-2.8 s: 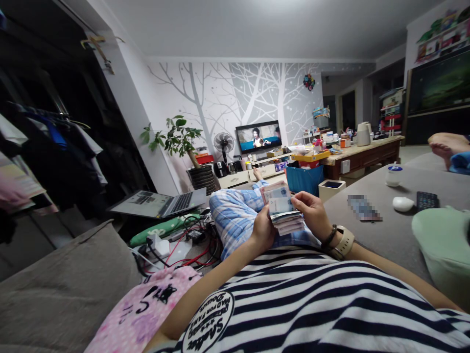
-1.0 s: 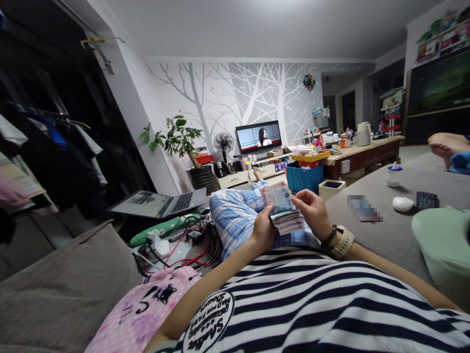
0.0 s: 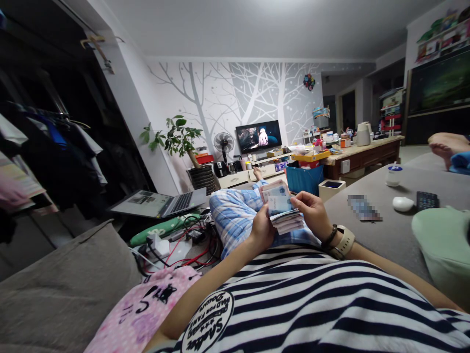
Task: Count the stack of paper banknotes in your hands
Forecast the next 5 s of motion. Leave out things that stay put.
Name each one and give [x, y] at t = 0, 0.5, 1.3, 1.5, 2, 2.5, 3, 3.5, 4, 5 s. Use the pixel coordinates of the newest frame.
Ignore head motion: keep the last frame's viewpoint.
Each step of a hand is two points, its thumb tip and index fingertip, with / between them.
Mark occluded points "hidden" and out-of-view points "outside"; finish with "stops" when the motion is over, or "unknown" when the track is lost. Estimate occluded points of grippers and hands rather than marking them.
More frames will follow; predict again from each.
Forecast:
left hand: [275, 201]/[284, 195] [276, 202]/[285, 196] [277, 200]/[287, 197] [277, 201]/[287, 198] [276, 201]/[286, 198] [276, 202]/[285, 198] [277, 200]/[286, 196] [273, 198]/[282, 196] [279, 203]/[276, 209] [273, 200]/[283, 196]

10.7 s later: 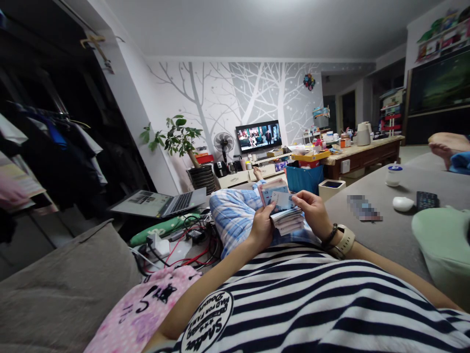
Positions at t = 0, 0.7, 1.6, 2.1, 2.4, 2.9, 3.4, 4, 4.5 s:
left hand: [278, 201]/[275, 208] [273, 197]/[281, 196] unknown

